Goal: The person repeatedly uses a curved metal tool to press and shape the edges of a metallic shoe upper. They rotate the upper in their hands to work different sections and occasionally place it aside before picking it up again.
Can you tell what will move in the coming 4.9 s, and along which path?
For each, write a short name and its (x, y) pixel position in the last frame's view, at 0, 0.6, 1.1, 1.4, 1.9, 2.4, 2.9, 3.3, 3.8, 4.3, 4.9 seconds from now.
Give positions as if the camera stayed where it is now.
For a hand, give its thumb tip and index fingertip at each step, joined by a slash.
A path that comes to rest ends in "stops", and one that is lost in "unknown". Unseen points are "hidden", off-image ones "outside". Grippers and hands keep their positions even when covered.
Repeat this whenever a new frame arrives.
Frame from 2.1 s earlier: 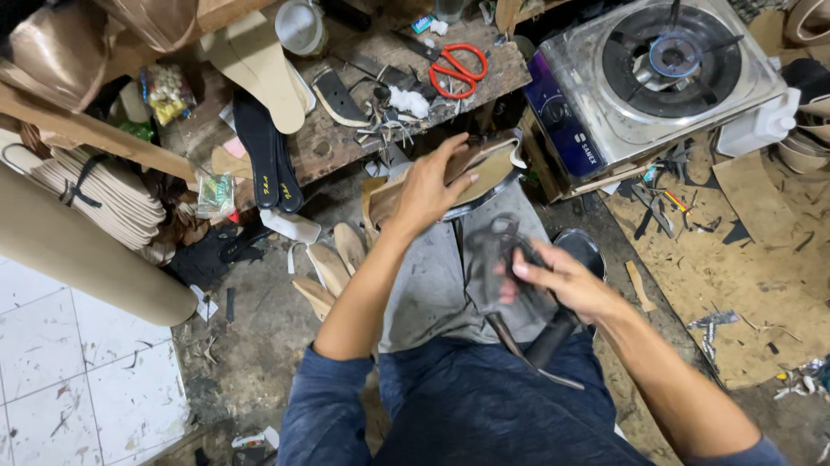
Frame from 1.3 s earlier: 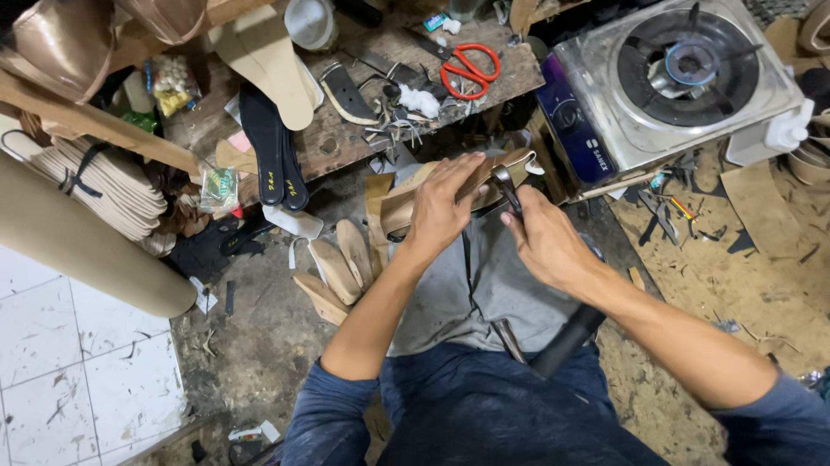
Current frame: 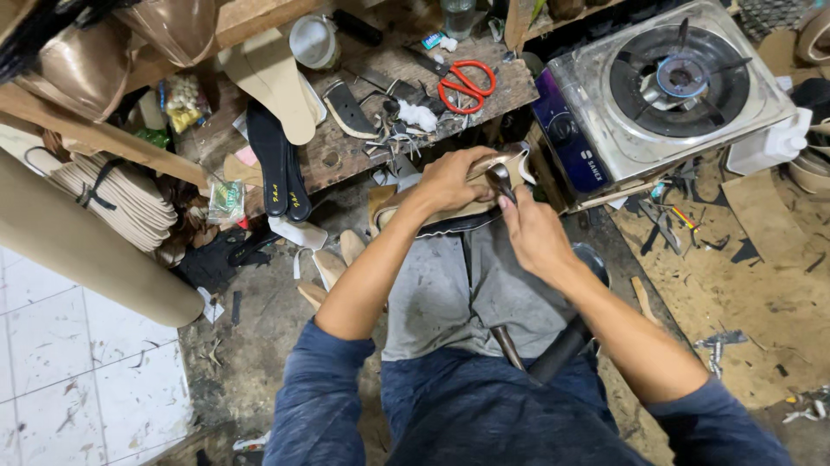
bronze shoe upper on wooden last: (464, 198) (450, 156) (451, 200) (457, 214) (455, 191) (459, 183) (465, 185) (464, 188) (463, 198) (445, 210) (531, 207)
black metal lasting pincers: (508, 194) (544, 206) (473, 261) (482, 272) (447, 238) (440, 238) (454, 236) (476, 261) (463, 334) stops
left hand: (492, 199)/(498, 156) (450, 154)/(409, 116) (412, 241)/(402, 218) (426, 269)/(422, 245) (407, 228)/(399, 203) (403, 225)/(404, 197) (413, 212)/(408, 193) (422, 231)/(413, 189) (415, 250)/(416, 211) (423, 250)/(415, 234) (477, 266)/(472, 229)
right hand: (506, 204)/(513, 192) (543, 201)/(530, 200) (462, 284)/(459, 271) (466, 299)/(469, 287) (436, 252)/(449, 244) (431, 253)/(444, 241) (450, 244)/(459, 227) (453, 258)/(450, 238) (501, 217)/(509, 191) (479, 264)/(496, 227) (550, 231)/(551, 207)

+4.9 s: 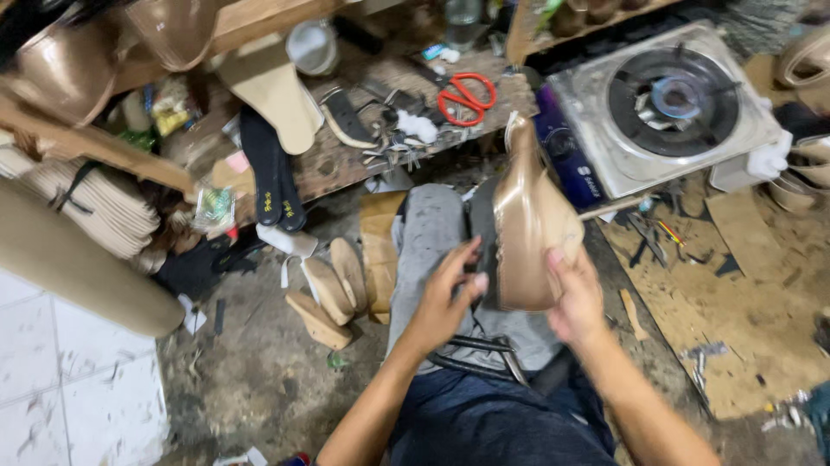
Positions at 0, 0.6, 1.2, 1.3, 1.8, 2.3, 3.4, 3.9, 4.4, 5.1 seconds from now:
bronze shoe upper on wooden last: (532, 227) (750, 69) (746, 100) (741, 99) (728, 108) (484, 245) (490, 219) (485, 225) (493, 229) (491, 222)
black metal lasting pincers: (469, 352) (469, 352) (469, 352) (469, 352) (469, 352) (469, 352) (583, 198) (554, 196) (550, 252) (546, 245)
left hand: (478, 285)/(473, 247) (457, 283)/(465, 274) (452, 281)/(459, 271) (453, 279)/(460, 270) (452, 275)/(459, 266) (453, 201)/(462, 184) (521, 202)/(527, 171) (522, 212)/(522, 181) (519, 219)/(522, 187) (516, 222)/(531, 180)
right hand: (552, 251)/(551, 226) (767, 100)/(744, 70) (771, 73)/(762, 85) (760, 74)/(756, 81) (750, 91)/(762, 83) (537, 254)/(499, 257) (554, 210)/(579, 213) (539, 207)/(557, 200) (562, 269)/(552, 267) (544, 235)/(532, 249)

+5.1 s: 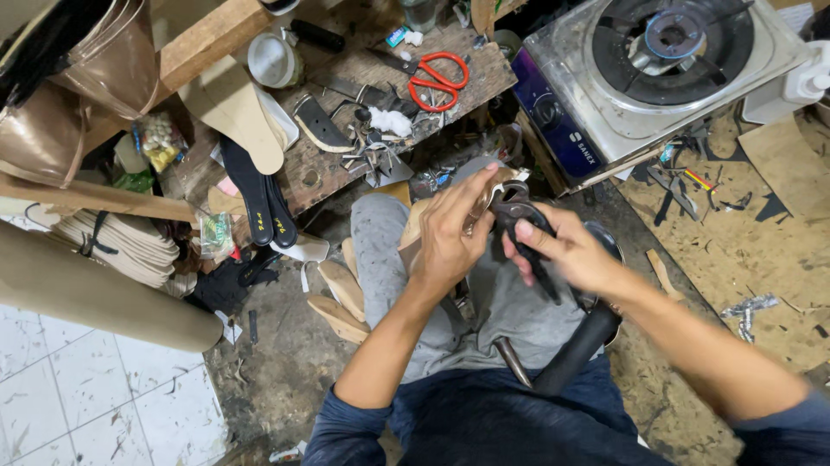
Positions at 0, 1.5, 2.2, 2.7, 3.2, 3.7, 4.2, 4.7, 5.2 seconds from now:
bronze shoe upper on wooden last: (456, 217) (453, 195) (456, 211) (459, 214) (462, 217) (466, 217) (467, 222) (465, 230) (460, 236)
black metal lasting pincers: (528, 233) (498, 174) (492, 192) (492, 186) (497, 186) (501, 186) (504, 190) (514, 205) (507, 217)
left hand: (487, 213)/(490, 167) (476, 181)/(470, 133) (459, 193)/(459, 142) (456, 178)/(461, 150) (462, 179)/(469, 153) (465, 179)/(475, 150) (470, 181)/(482, 154) (470, 188)/(485, 164) (480, 188)/(496, 174)
right hand: (517, 224)/(510, 240) (507, 199)/(517, 185) (514, 203)/(517, 184) (525, 196)/(524, 181) (524, 200)/(534, 184) (509, 208)/(530, 195) (507, 215)/(531, 199) (508, 218)/(526, 224) (505, 228)/(516, 217)

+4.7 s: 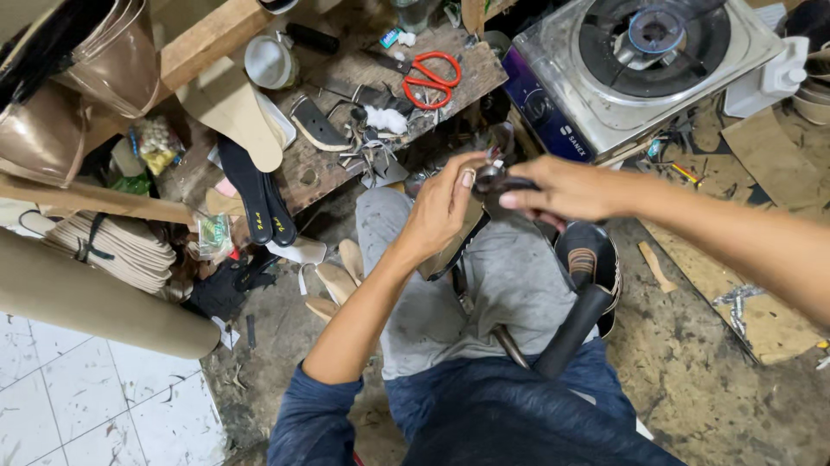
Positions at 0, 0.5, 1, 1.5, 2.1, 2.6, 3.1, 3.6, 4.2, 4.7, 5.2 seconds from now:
bronze shoe upper on wooden last: (464, 217) (459, 225) (464, 223) (453, 243) (461, 238) (466, 250) (471, 251) (471, 257) stops
black metal lasting pincers: (512, 189) (506, 200) (495, 373) (480, 350) stops
black-handled cobbler's hammer: (567, 338) (567, 338) (567, 338) (618, 381) (572, 221) (484, 214) (542, 246) (482, 217) (480, 223) (506, 259) (487, 245)
left hand: (468, 176)/(482, 154) (478, 177)/(492, 164) (462, 184)/(474, 151) (434, 196)/(451, 185) (453, 203)/(462, 182) (455, 214)/(452, 171) (466, 213)/(459, 177) (468, 208)/(455, 175) (466, 218)/(455, 175) (404, 177)/(469, 177) (403, 175)/(466, 175)
right hand: (505, 205)/(523, 211) (503, 215)/(513, 205) (511, 358)/(513, 334) (642, 357)/(613, 357) (537, 224)/(537, 207) (489, 238)/(496, 222) (511, 239)/(516, 223) (481, 241)/(492, 215) (495, 243)/(506, 221) (499, 252)/(510, 238) (489, 260)/(494, 240)

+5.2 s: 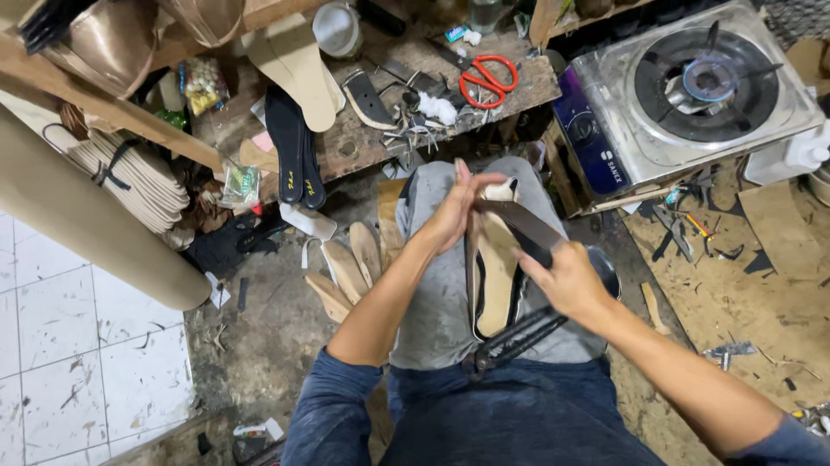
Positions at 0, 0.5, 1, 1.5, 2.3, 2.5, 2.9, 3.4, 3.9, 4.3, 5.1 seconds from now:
bronze shoe upper on wooden last: (494, 259) (490, 264) (577, 232) (783, 65) (722, 120) (570, 206) (472, 186) (471, 175) (462, 172) (453, 175) (467, 172)
black metal lasting pincers: (511, 343) (511, 343) (511, 343) (511, 343) (511, 343) (511, 343) (498, 340) (522, 254) (527, 133) (483, 131) (484, 136)
black-handled cobbler's hammer: (534, 238) (568, 377) (572, 352) stops
left hand: (452, 162)/(508, 177) (493, 237)/(491, 212) (521, 187)/(534, 157) (487, 207)/(498, 193) (494, 196)/(504, 181) (493, 171)/(506, 145) (470, 173)/(449, 134) (472, 167)/(442, 136) (469, 170)/(439, 126) (448, 164)/(430, 136) (451, 162)/(449, 127)
right hand: (519, 259)/(526, 242) (573, 337)/(581, 322) (626, 284)/(563, 252) (795, 107)/(802, 55) (763, 116)/(739, 117) (639, 212)/(590, 208) (502, 339)/(495, 319) (529, 251)/(508, 244) (481, 166)/(511, 154) (467, 152)/(485, 144) (472, 153)/(495, 139)

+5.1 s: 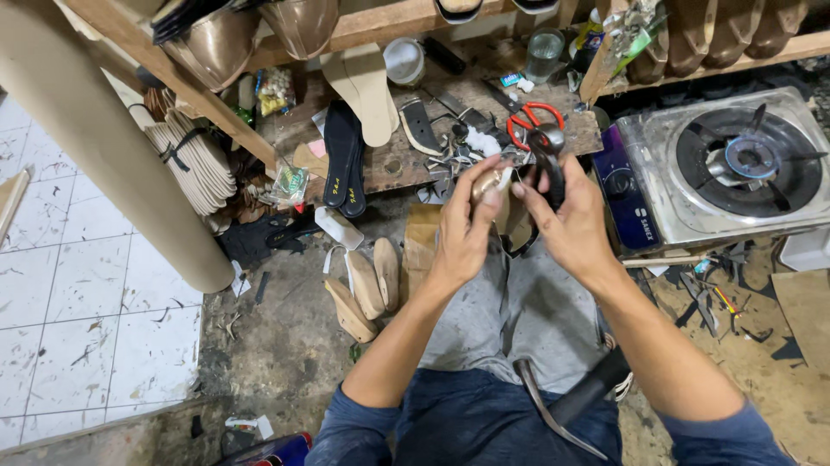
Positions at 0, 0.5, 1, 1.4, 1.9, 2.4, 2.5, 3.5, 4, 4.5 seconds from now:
bronze shoe upper on wooden last: (508, 205) (510, 219) (508, 219) (510, 218) (507, 223) (516, 230) (520, 229) (507, 220) (512, 227) (510, 230)
black metal lasting pincers: (547, 166) (572, 182) (552, 182) (549, 199) (554, 253) (549, 256) (555, 256) (531, 222) (531, 216) (528, 226)
left hand: (496, 193)/(499, 161) (489, 194)/(505, 168) (487, 199)/(505, 173) (497, 200)/(511, 173) (487, 204)/(503, 174) (498, 210)/(515, 181) (503, 212)/(519, 182) (491, 197)/(508, 172) (493, 210)/(496, 149) (490, 215)/(496, 155)
right hand: (516, 188)/(540, 179) (531, 209)/(553, 192) (528, 196)/(540, 185) (528, 203)/(542, 188) (551, 266)/(542, 254) (546, 274)/(527, 260) (551, 276)/(534, 262) (536, 245)/(550, 225) (564, 245)/(559, 225) (557, 256)/(556, 240)

